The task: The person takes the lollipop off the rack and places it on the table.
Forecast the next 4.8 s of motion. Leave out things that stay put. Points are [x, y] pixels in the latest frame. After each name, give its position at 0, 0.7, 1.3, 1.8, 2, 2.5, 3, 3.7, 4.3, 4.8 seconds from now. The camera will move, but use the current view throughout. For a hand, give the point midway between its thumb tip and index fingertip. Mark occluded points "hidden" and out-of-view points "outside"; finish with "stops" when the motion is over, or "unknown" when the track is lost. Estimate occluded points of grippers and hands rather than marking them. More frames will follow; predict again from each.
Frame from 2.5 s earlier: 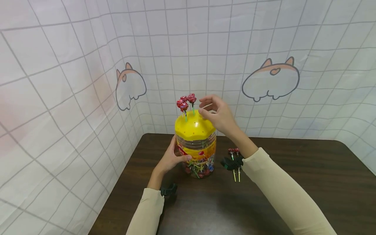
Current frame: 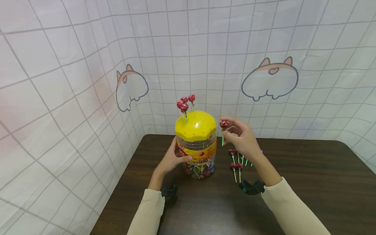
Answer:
dark red lollipop with green stick: [224, 126] [243, 143] [248, 155] [249, 157] [249, 159] [246, 167] [246, 168] stops
right hand: [219, 126] [237, 142] [243, 152] [244, 156] [245, 158] [242, 163] [241, 165] [243, 167] [243, 167] [240, 159]

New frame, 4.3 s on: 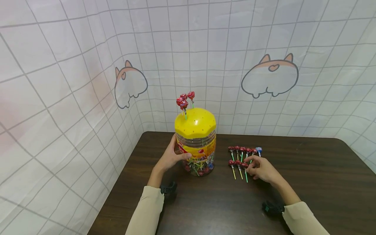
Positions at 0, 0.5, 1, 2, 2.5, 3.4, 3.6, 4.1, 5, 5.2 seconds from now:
dark red lollipop with green stick: [184, 106] [184, 106] [184, 106] [184, 106] [184, 105] [196, 103] [202, 105] [217, 113] [245, 140] [248, 145]
right hand: [242, 163] [240, 156] [217, 126] [185, 106] [185, 105] [194, 104] [200, 106] [214, 113] [240, 139] [243, 144]

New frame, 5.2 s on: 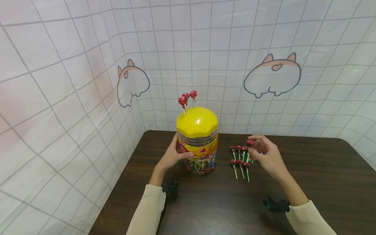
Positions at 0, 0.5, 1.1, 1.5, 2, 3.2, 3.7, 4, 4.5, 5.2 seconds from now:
dark red lollipop with green stick: [250, 145] [256, 155] [255, 165] [254, 166] stops
right hand: [245, 143] [251, 153] [250, 162] [249, 163] [249, 165] [251, 157] [228, 138] [209, 114] [198, 99] [194, 96]

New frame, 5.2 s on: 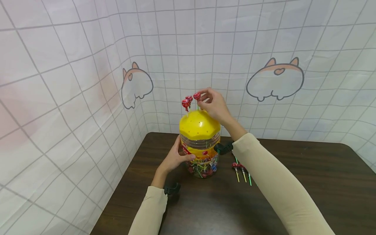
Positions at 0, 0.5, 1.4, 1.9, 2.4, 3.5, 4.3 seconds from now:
bright red lollipop with green stick: [197, 98] [201, 94] [220, 108] [231, 118] [246, 137] [269, 158] [265, 167]
right hand: [197, 99] [200, 94] [217, 108] [227, 118] [242, 135] [263, 155] [259, 164]

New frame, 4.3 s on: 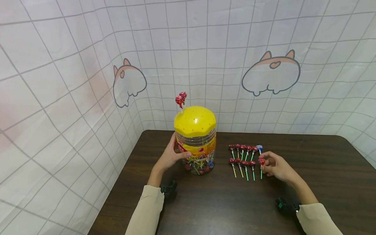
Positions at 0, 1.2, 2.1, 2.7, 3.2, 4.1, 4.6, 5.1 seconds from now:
right hand: [256, 160] [255, 163] [255, 147] [213, 119] [187, 104] [182, 103] [180, 101] [180, 99]

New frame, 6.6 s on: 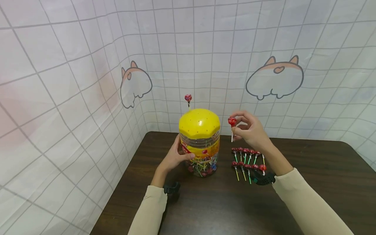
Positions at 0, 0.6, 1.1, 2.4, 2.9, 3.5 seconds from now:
red lollipop with white stick: [232, 124] [249, 140] [261, 151] [270, 167] stops
right hand: [228, 123] [243, 138] [255, 149] [264, 164] stops

